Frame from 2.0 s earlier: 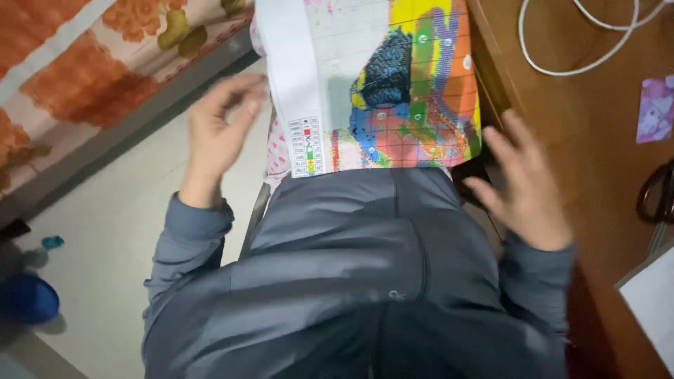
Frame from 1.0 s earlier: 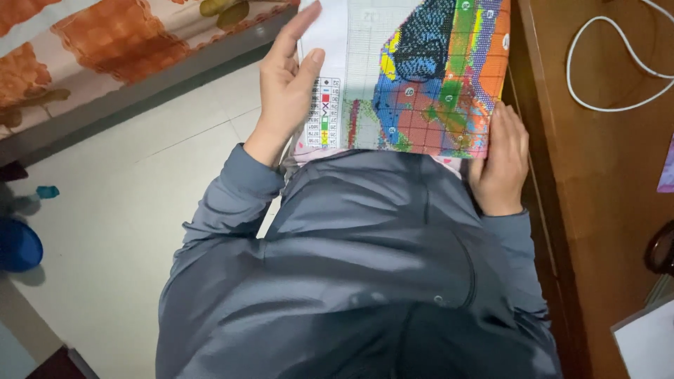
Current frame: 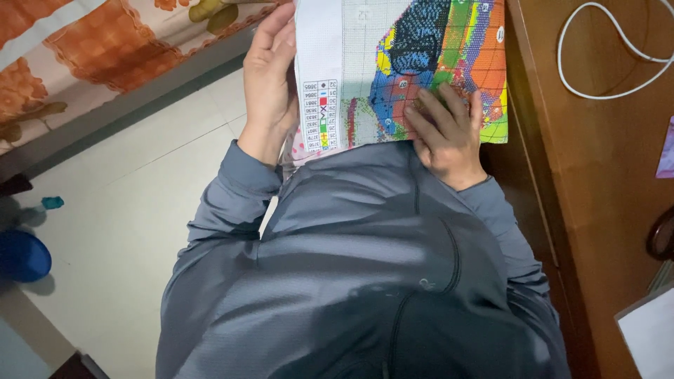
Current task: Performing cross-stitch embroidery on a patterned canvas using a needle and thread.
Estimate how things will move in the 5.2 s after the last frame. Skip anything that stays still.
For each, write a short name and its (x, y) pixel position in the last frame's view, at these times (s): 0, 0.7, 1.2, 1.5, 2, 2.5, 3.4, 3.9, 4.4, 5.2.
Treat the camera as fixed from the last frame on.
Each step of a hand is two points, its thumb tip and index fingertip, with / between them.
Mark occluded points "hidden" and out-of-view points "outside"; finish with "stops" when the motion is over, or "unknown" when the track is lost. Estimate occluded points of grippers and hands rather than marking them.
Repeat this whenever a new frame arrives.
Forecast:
patterned cross-stitch canvas: (400, 65) (410, 69) (416, 60) (408, 56) (404, 56) (404, 56) (404, 56) (404, 56) (404, 56) (404, 66)
left hand: (298, 37)/(293, 12) (302, 65)/(332, 35) (392, 56)/(392, 17) (335, 29)/(333, 0) (391, 177)/(380, 172) (387, 131)/(375, 123) (376, 142)/(362, 136) (444, 172)/(471, 133) (340, 59)/(359, 46) (307, 55)/(316, 24)
right hand: (412, 127)/(406, 110) (410, 129)/(407, 110) (409, 128)/(410, 106) (415, 131)/(415, 125) (411, 167)/(394, 133) (379, 156)/(372, 127) (399, 112)/(404, 106) (441, 162)/(450, 149) (424, 137)/(420, 138) (435, 106)/(425, 104)

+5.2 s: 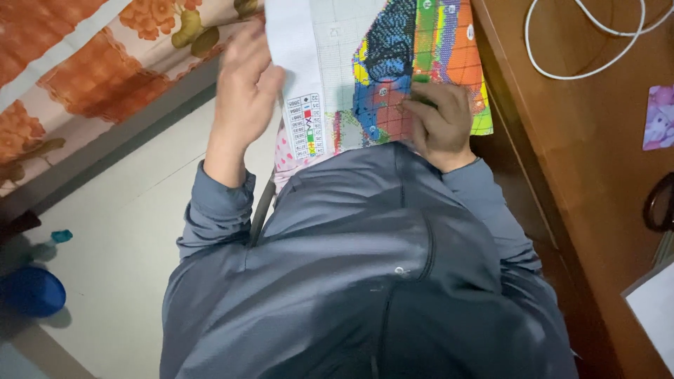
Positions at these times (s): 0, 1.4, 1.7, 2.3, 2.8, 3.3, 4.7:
left hand: (282, 69)/(288, 38) (339, 28)/(336, 5) (358, 37)/(357, 14) (360, 68)/(357, 26) (361, 66)/(357, 28) (360, 62)/(356, 30) (360, 57)/(353, 27)
right hand: (414, 103)/(405, 102) (409, 107)/(398, 104) (407, 106)/(399, 104) (386, 56)/(382, 41) (370, 56)/(361, 46) (346, 52)/(348, 61) (537, 16)/outside

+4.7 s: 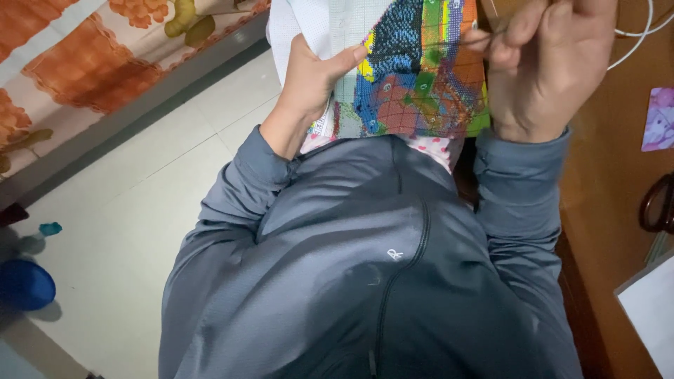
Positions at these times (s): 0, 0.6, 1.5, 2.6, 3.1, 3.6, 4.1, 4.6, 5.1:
patterned cross-stitch canvas: (388, 65) (390, 63) (386, 66) (386, 63) (386, 61) (388, 59) (397, 56) stops
embroidery needle: hidden (410, 47) (396, 48) (388, 39) (386, 38) (390, 41) (408, 29) stops
black embroidery thread: (442, 43) (394, 84) (394, 70) (388, 69) (388, 68) (388, 67) (402, 64) stops
left hand: (365, 54)/(358, 21) (379, 41)/(373, 12) (376, 38)/(372, 15) (376, 39)/(372, 14) (377, 39)/(374, 13) (376, 41)/(372, 12) (394, 30)/(393, 3) (393, 28)/outside (392, 28)/(390, 1)
right hand: (554, 18)/outside (428, 50)/(417, 47) (414, 43)/(407, 38) (406, 47)/(397, 35) (407, 46)/(395, 37) (405, 37)/(404, 34) (426, 32)/(418, 25) (423, 31)/(417, 24) (425, 24)/(419, 21)

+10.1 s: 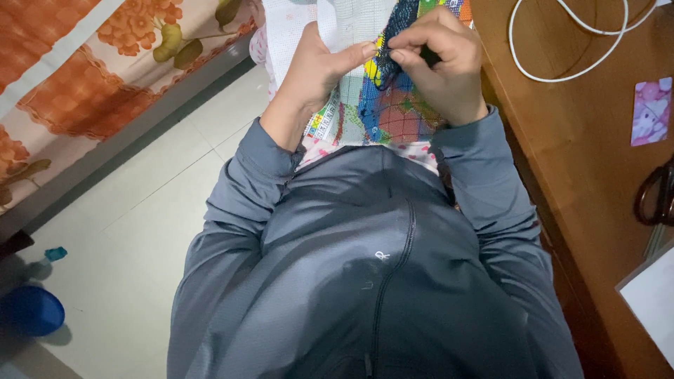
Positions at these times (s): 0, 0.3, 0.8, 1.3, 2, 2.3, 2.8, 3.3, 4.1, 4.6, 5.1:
patterned cross-stitch canvas: (377, 72) (376, 74) (371, 76) (369, 76) (382, 73) (382, 73) (381, 74) (382, 71) (394, 16) stops
black embroidery thread: (381, 81) (381, 82) hidden hidden (420, 43) (447, 43) (454, 67) (470, 47) (374, 46) (308, 45) hidden
left hand: (374, 51)/(374, 22) (373, 52)/(373, 24) (374, 53)/(372, 34) (373, 53)/(369, 28) (370, 54)/(366, 27) (371, 55)/(367, 28) (370, 56)/(366, 26) (368, 54)/(364, 24) (366, 84)/(354, 11) (307, 57)/(308, 60) outside
right hand: (394, 46)/(393, 42) (393, 47)/(394, 42) (369, 50)/(381, 54) (377, 60)/(376, 62) (508, 26)/(496, 14) (553, 22)/(551, 11) (578, 40)/(587, 15) (565, 20)/outside (417, 34)/(408, 8) (328, 32)/(320, 33) unknown

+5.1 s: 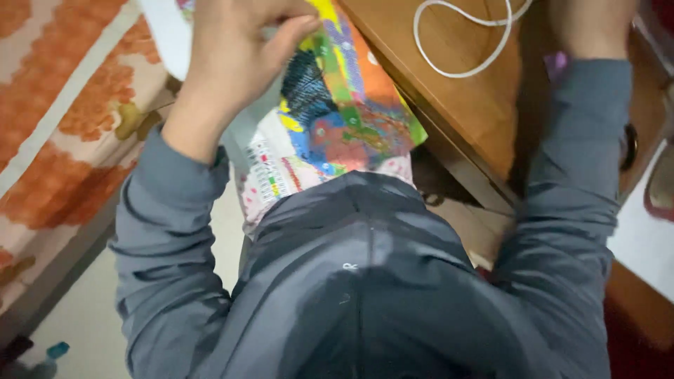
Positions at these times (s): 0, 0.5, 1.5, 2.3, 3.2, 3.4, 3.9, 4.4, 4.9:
black embroidery thread: hidden hidden hidden (416, 15) (412, 35) (408, 30) (414, 25) (435, 47) (387, 39)
small metal thread snips: hidden hidden hidden (443, 50) (434, 44) (450, 46) (519, 100) (523, 124) (523, 124)
left hand: (315, 19)/(308, 17) outside/(353, 19) outside (395, 32)/outside (391, 43)/outside (393, 42)/outside (401, 42)/outside (414, 56)/(431, 1) (376, 54)/(370, 55)

